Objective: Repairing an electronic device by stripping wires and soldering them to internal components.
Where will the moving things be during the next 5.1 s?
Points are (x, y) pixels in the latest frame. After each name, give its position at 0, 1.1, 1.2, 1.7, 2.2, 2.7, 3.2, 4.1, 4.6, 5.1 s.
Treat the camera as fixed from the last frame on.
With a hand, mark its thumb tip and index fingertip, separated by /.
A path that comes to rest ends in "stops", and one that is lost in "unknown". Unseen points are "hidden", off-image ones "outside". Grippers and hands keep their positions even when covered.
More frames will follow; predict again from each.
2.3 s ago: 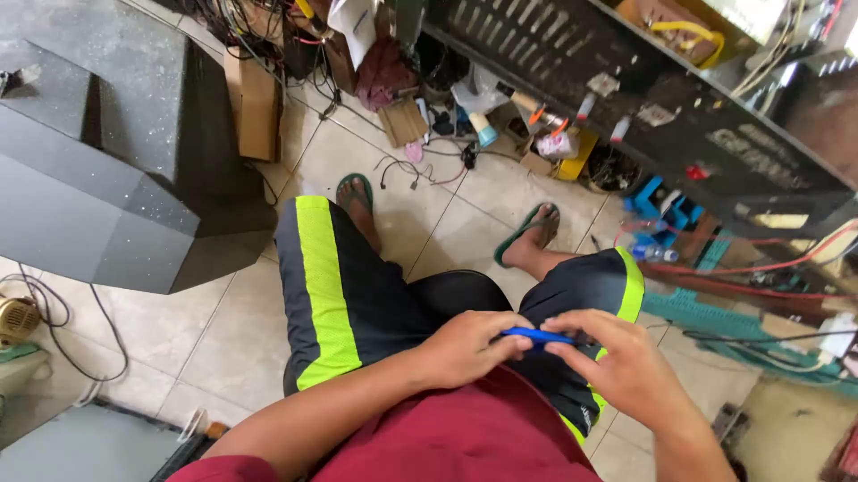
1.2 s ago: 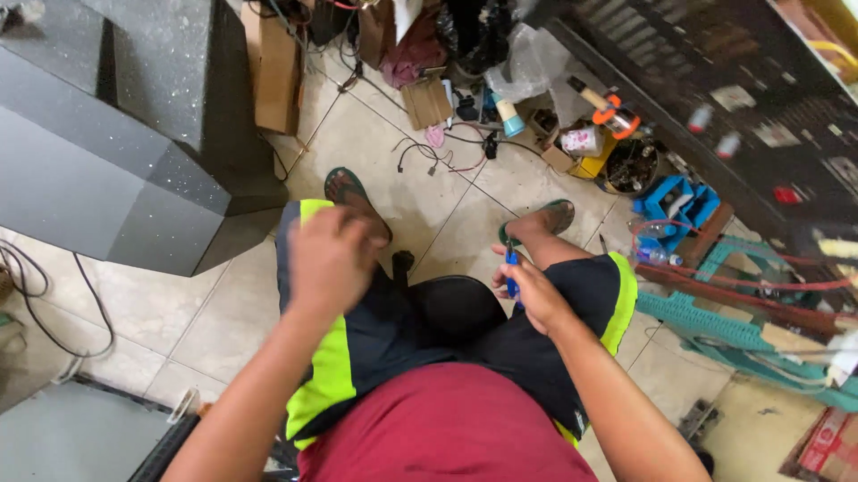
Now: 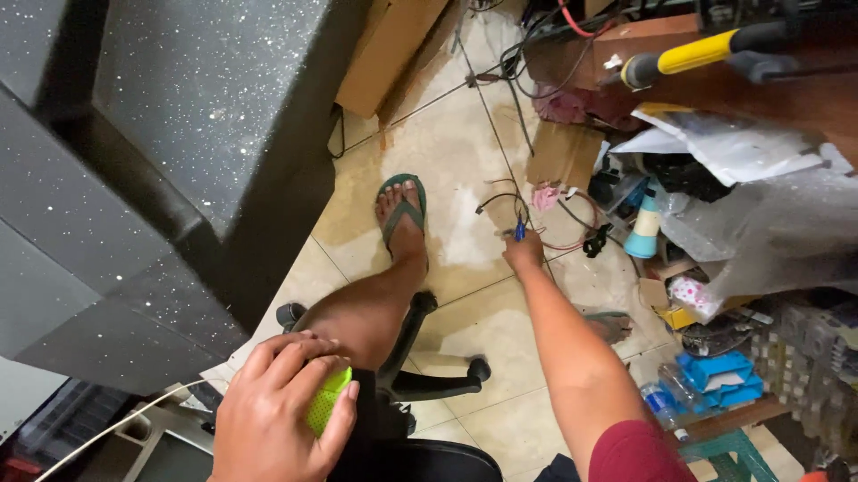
blue-handled wire cutters: (520, 230) outside outside outside outside outside outside outside outside outside
short black cable with connector: (503, 195) (541, 459) outside outside outside outside outside outside outside outside
thin reddish-brown wire: (507, 181) outside outside outside (754, 477) outside (545, 403) hidden hidden hidden
left hand: (355, 378)/(349, 360) outside outside outside outside outside (561, 402)/(553, 379) outside outside outside
right hand: (505, 238)/(505, 239) outside outside outside outside outside outside outside outside outside

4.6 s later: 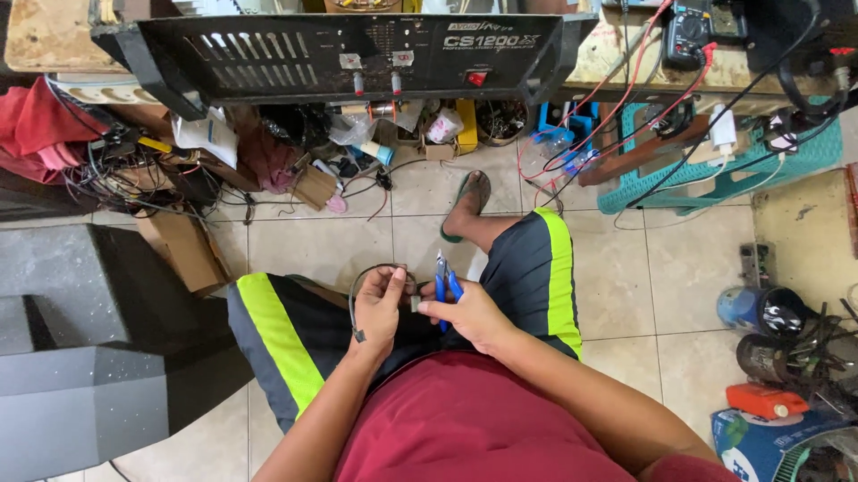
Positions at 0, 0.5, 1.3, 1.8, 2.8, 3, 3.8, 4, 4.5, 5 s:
blue-handled wire cutters: (444, 278) (445, 282) (419, 277) (427, 280) (396, 334) (392, 354) (329, 251) (325, 260) (360, 249) (389, 255)
short black cable with connector: (377, 266) (363, 269) (374, 276) (372, 269) (354, 367) (350, 380) (230, 330) (254, 322) (308, 291) (344, 276)
left hand: (400, 271)/(400, 274) (398, 269)/(403, 271) (367, 267)/(366, 261) (364, 276)/(329, 245) (321, 390)/(325, 392) (295, 375)/(303, 387) (252, 313)/(254, 308) (276, 309)/(275, 306) (317, 291)/(320, 287) (335, 292)/(338, 282)
right hand: (419, 310)/(423, 291) (426, 309)/(425, 290) (393, 309)/(391, 293) (405, 295)/(412, 298) (382, 368)/(402, 380) (389, 362)/(382, 354) (309, 270)/(322, 270) (296, 285)/(306, 286) (332, 272)/(333, 265) (365, 261)/(365, 277)

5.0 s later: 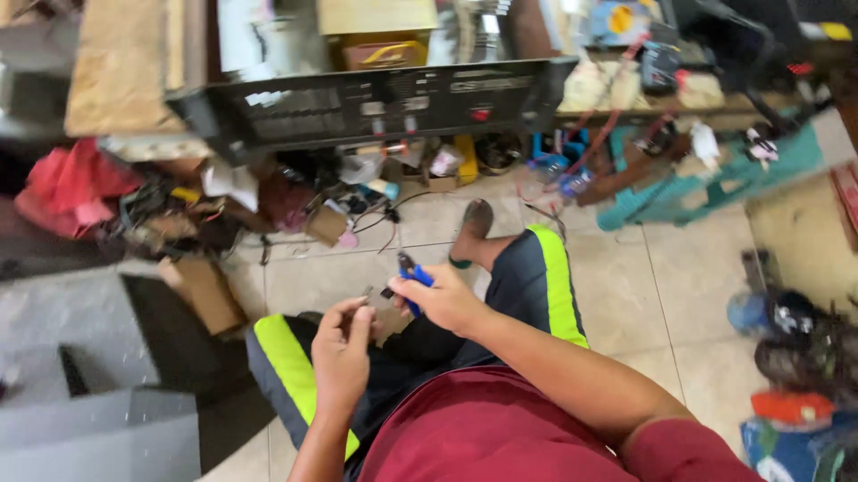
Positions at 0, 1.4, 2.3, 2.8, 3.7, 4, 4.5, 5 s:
blue-handled wire cutters: (413, 274) (468, 295) (459, 306) (480, 302) (482, 288) (484, 266) (486, 260) (477, 281)
short black cable with connector: (373, 297) (376, 288) (442, 315) (444, 325) (449, 307) (449, 300) (445, 324) (414, 331)
left hand: (366, 313)/(367, 303) (367, 277)/(384, 261) (439, 312)/(444, 318) (432, 295)/(435, 306) (448, 311)/(435, 294) (448, 316)/(444, 305) (416, 302)/(419, 291) (373, 289)/(376, 276)
right hand: (391, 282)/(392, 297) (452, 306)/(454, 313) (453, 311)/(449, 304) (460, 299)/(459, 303) (450, 299)/(446, 297) (459, 273)/(457, 279) (459, 258)/(459, 277) (453, 294)/(455, 293)

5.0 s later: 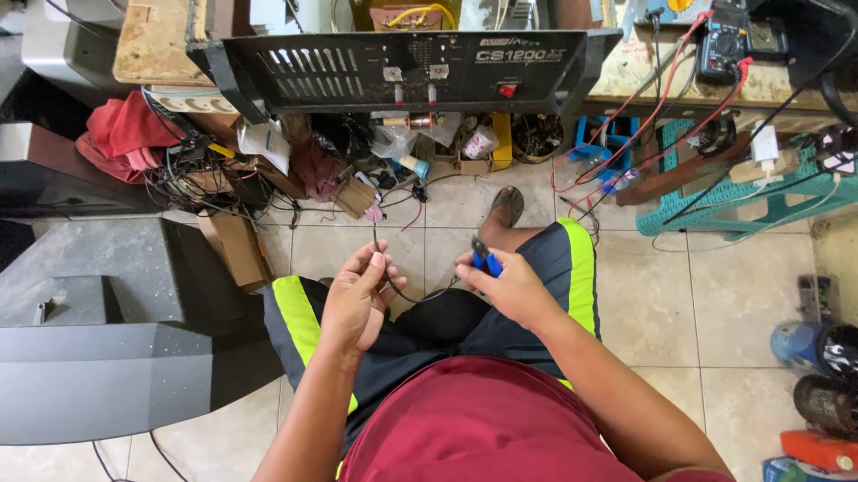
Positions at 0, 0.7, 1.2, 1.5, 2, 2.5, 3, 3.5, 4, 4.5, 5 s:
blue-handled wire cutters: (484, 260) (498, 256) (518, 239) (514, 244) (522, 240) (524, 242) (522, 242) (516, 265) (652, 3) outside outside
short black cable with connector: (414, 301) (413, 256) (424, 269) (428, 273) (437, 275) (437, 272) (434, 271) (409, 268) (256, 112) (117, 13) outside
left hand: (379, 254)/(384, 243) (348, 236)/(346, 229) (384, 259)/(388, 250) (377, 255)/(391, 254) (390, 264)/(397, 272) (392, 275)/(393, 279) (383, 267)/(390, 273) (370, 255)/(374, 257) (247, 115)/(246, 114) (124, 23)/(121, 26) outside
right hand: (457, 270)/(459, 269) (474, 260)/(473, 271) (495, 243)/(494, 247) (493, 247)/(489, 253) (500, 243)/(497, 243) (502, 242)/(497, 244) (502, 245)/(498, 246) (502, 264)/(497, 266) (615, 0)/outside outside outside

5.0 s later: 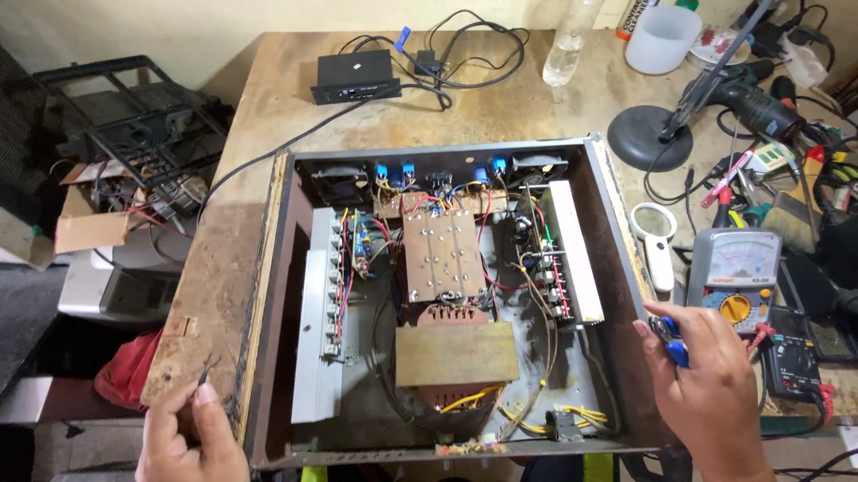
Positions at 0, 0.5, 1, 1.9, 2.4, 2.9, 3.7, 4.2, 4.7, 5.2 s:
blue-handled wire cutters: (669, 339) (675, 336) (675, 332) (671, 331) (672, 331) (671, 331) (689, 317) outside outside outside
short black cable with connector: (202, 380) (216, 382) (220, 383) (218, 377) (218, 377) (220, 377) (214, 394) outside outside outside
left hand: (202, 388)/(198, 388) (214, 392)/(207, 391) (219, 391)/(208, 389) (216, 388)/(208, 386) (217, 387)/(210, 385) (215, 384)/(214, 384) (216, 399)/(219, 389) outside outside outside
right hand: (643, 333)/(648, 306) (647, 326)/(653, 308) (645, 323)/(651, 307) (643, 324)/(647, 305) (643, 325)/(649, 307) (642, 326)/(649, 306) (655, 310)/(664, 296) outside/(409, 474) outside outside

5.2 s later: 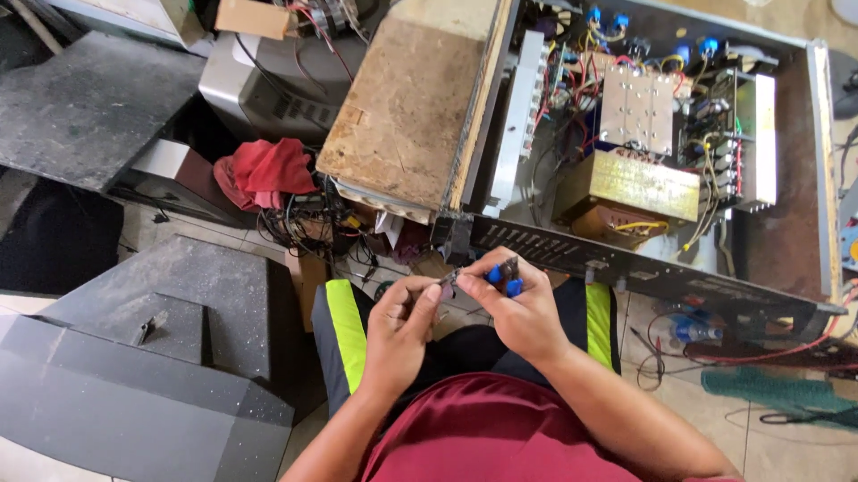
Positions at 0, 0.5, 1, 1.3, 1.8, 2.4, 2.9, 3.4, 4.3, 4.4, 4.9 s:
blue-handled wire cutters: (507, 277) (496, 295) (467, 364) (450, 376) (439, 375) (448, 364) (416, 341) (398, 280) (415, 202) (409, 198) (401, 196)
short black cable with connector: (448, 285) (417, 323) (403, 361) (391, 377) (384, 389) (395, 383) (360, 344) (387, 269) (404, 133) (397, 132) (389, 129)
red cloth: (265, 171) (265, 171) (265, 171) (265, 171) (265, 171) (265, 171) (265, 171) (250, 165) (246, 143) (242, 145) (246, 153)
left hand: (436, 290)/(442, 292) (358, 262)/(369, 261) (358, 319)/(363, 319) (340, 338)/(345, 337) (333, 354)/(341, 350) (345, 347)/(360, 342) (284, 316)/(299, 306) (272, 178)/(230, 164) (234, 159)/(222, 138) (216, 164)/(206, 149) (263, 217)/(266, 222)
right hand: (462, 279)/(467, 282) (471, 298)/(466, 294) (461, 366)/(455, 362) (446, 379)/(441, 370) (440, 379)/(434, 369) (443, 367)/(437, 361) (398, 346)/(401, 346) (382, 285)/(385, 287) (397, 186)/(426, 179) (389, 188)/(420, 175) (381, 188)/(414, 169)

